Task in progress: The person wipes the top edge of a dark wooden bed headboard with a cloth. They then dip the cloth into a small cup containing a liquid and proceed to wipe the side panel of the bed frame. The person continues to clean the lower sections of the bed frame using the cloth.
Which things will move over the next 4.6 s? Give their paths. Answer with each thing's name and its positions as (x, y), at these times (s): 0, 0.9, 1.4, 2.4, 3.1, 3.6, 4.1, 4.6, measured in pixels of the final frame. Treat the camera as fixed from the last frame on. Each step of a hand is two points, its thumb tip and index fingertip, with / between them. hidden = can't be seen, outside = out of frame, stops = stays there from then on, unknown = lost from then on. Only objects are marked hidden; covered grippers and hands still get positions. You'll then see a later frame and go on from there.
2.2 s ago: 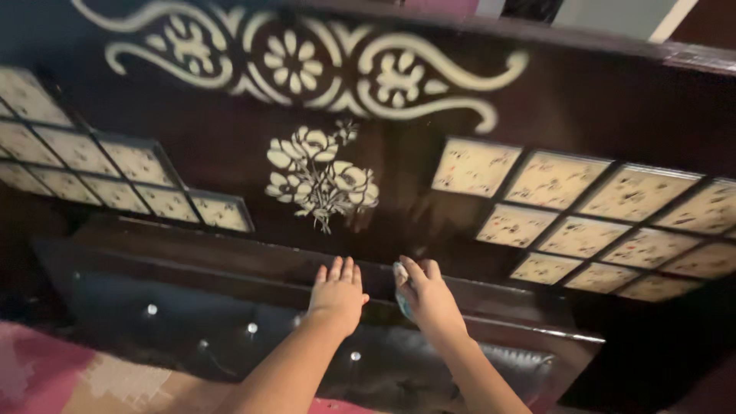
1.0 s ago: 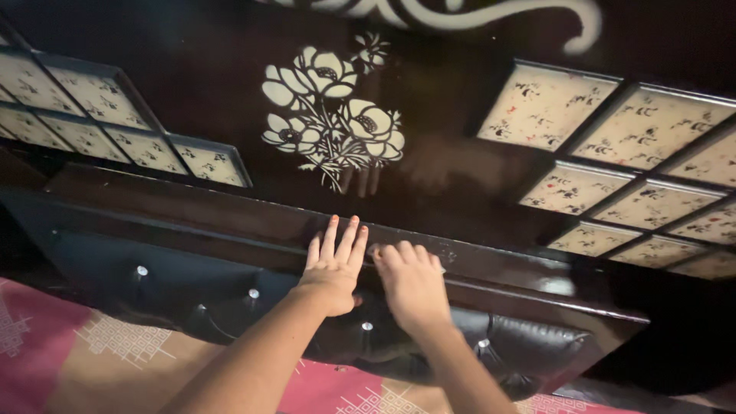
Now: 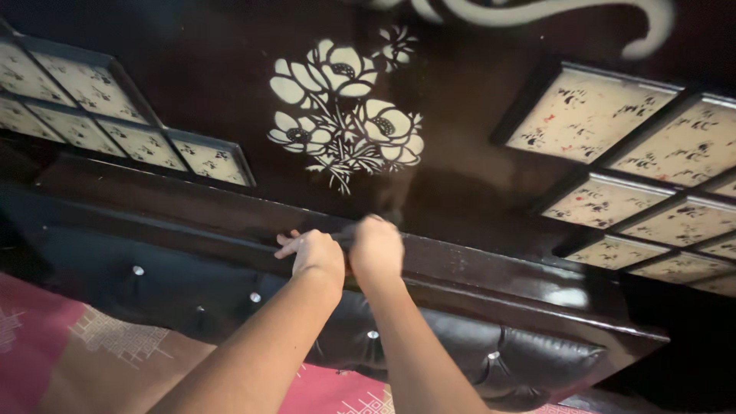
blue and white cloth: (348, 233) (355, 229) (524, 281) (369, 271) (482, 315) (471, 397) hidden hidden
left hand: (334, 266)/(310, 245) (341, 270)/(317, 246) (339, 263)/(312, 242) (339, 256)/(311, 240) (391, 280)/(350, 239) (464, 375)/(482, 384) unknown
right hand: (366, 236)/(368, 234) (360, 241)/(357, 232) (533, 287)/(531, 275) (371, 302)/(364, 274) (481, 341)/(492, 321) outside unknown

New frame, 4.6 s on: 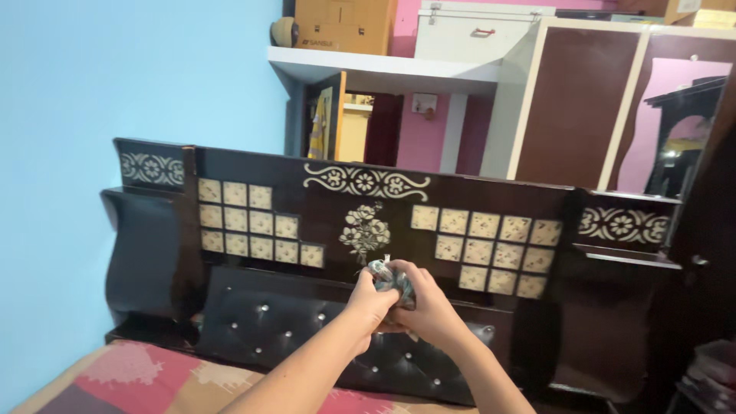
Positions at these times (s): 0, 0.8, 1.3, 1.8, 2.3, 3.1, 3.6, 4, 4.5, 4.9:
blue and white cloth: (390, 282) (437, 286) (513, 307) (514, 297) (533, 284) (548, 258) (517, 249) (481, 245) (489, 246) (499, 244)
left hand: (399, 294)/(388, 273) (448, 298)/(442, 281) (500, 281)/(517, 293) (507, 295)/(503, 281) (528, 276)/(530, 276) (541, 255)/(533, 249) (512, 248)/(503, 246) (479, 244)/(469, 243) (488, 243)/(476, 242) (498, 242)/(484, 242)
right hand: (393, 315)/(390, 266) (438, 321)/(440, 274) (531, 327)/(516, 283) (509, 322)/(527, 264) (529, 298)/(535, 264) (557, 270)/(549, 237) (526, 262)/(515, 233) (489, 256)/(479, 232) (499, 257)/(485, 231) (513, 256)/(494, 231)

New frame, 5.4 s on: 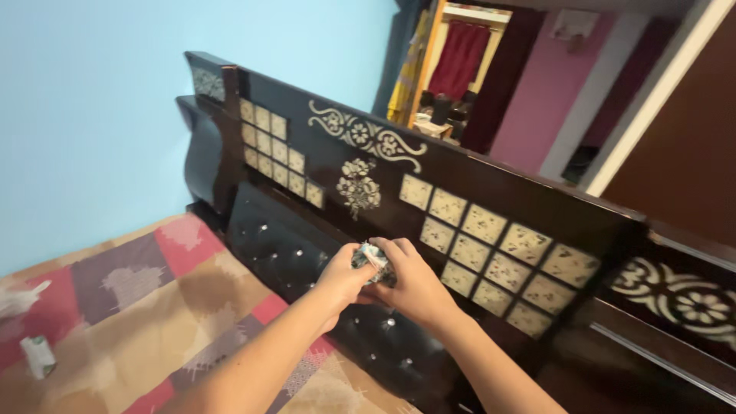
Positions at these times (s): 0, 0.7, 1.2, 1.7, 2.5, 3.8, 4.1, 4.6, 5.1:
blue and white cloth: (373, 261) (290, 245) (268, 247) (275, 249) (360, 309) outside outside outside outside
left hand: (380, 257)/(376, 252) (297, 250)/(298, 236) (278, 250)/(282, 239) (287, 253)/(288, 243) (374, 311)/(369, 299) outside outside outside outside
right hand: (370, 287)/(370, 240) (273, 276)/(293, 204) (245, 281)/(265, 223) (252, 282)/(271, 222) (349, 346)/(360, 284) outside outside outside outside

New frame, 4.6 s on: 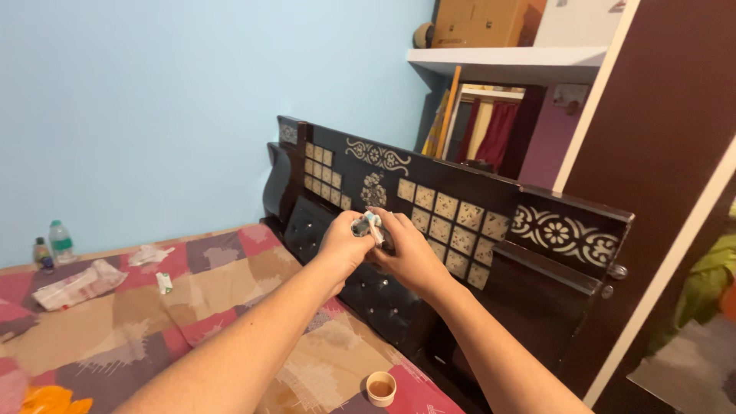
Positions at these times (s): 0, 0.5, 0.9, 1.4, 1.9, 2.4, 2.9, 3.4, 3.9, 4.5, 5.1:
blue and white cloth: (369, 228) (352, 242) (327, 254) (308, 270) (291, 305) (283, 321) (367, 316) (406, 296) (384, 265) (358, 231) (360, 231)
left hand: (378, 235)/(372, 225) (360, 248)/(354, 237) (337, 259)/(332, 248) (322, 274)/(316, 258) (305, 310)/(301, 287) (302, 330)/(298, 295) (366, 283)/(371, 285) (416, 289)/(399, 268) (403, 271)/(384, 248) (373, 248)/(357, 215) (378, 250)/(376, 234)
right hand: (369, 251)/(370, 208) (353, 266)/(351, 221) (325, 277)/(324, 234) (306, 294)/(305, 249) (284, 345)/(289, 273) (250, 385)/(287, 301) (363, 349)/(372, 286) (421, 345)/(428, 282) (386, 307)/(387, 243) (358, 279)/(354, 211) (359, 272)/(368, 215)

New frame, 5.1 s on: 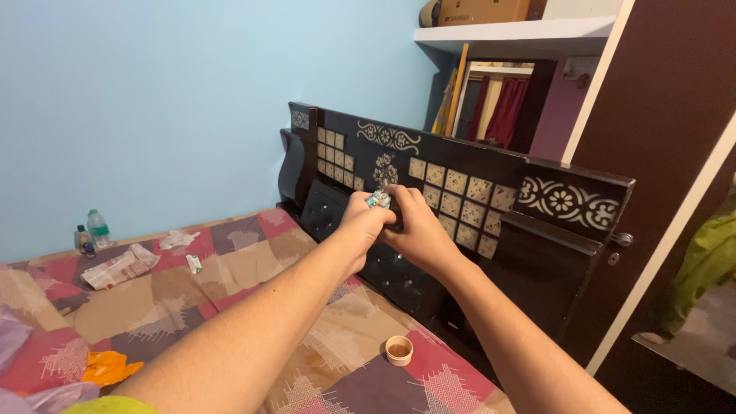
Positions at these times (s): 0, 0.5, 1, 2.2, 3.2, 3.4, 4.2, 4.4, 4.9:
blue and white cloth: (379, 201) (402, 202) (419, 201) (399, 223) (399, 287) (395, 297) (386, 354) (385, 362) (381, 357)
small beige cup: (398, 350) (398, 350) (398, 350) (398, 350) (398, 350) (398, 350) (398, 350) (398, 350) (382, 352)
left hand: (394, 216)/(392, 204) (406, 217)/(397, 201) (410, 187)/(423, 198) (403, 220)/(396, 216) (399, 290)/(395, 285) (395, 299)/(393, 295) (385, 356)/(377, 348) (382, 370)/(378, 357) (380, 364)/(371, 347)
right hand: (381, 232)/(385, 187) (397, 229)/(410, 194) (415, 214)/(426, 187) (396, 244)/(401, 211) (403, 296)/(401, 276) (399, 304)/(397, 286) (394, 359)/(390, 343) stops

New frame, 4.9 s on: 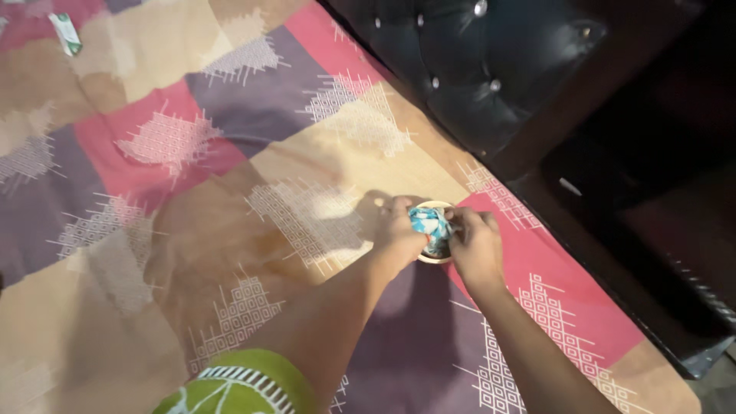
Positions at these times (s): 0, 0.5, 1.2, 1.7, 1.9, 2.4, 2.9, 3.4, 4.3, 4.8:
blue and white cloth: (429, 228) (430, 174) hidden hidden hidden hidden hidden hidden hidden hidden
small beige cup: (434, 233) (450, 183) hidden hidden hidden hidden hidden hidden hidden hidden
left hand: (424, 236)/(408, 199) (398, 185)/(388, 139) unknown
right hand: (459, 236)/(453, 213) (488, 163)/(484, 150) unknown

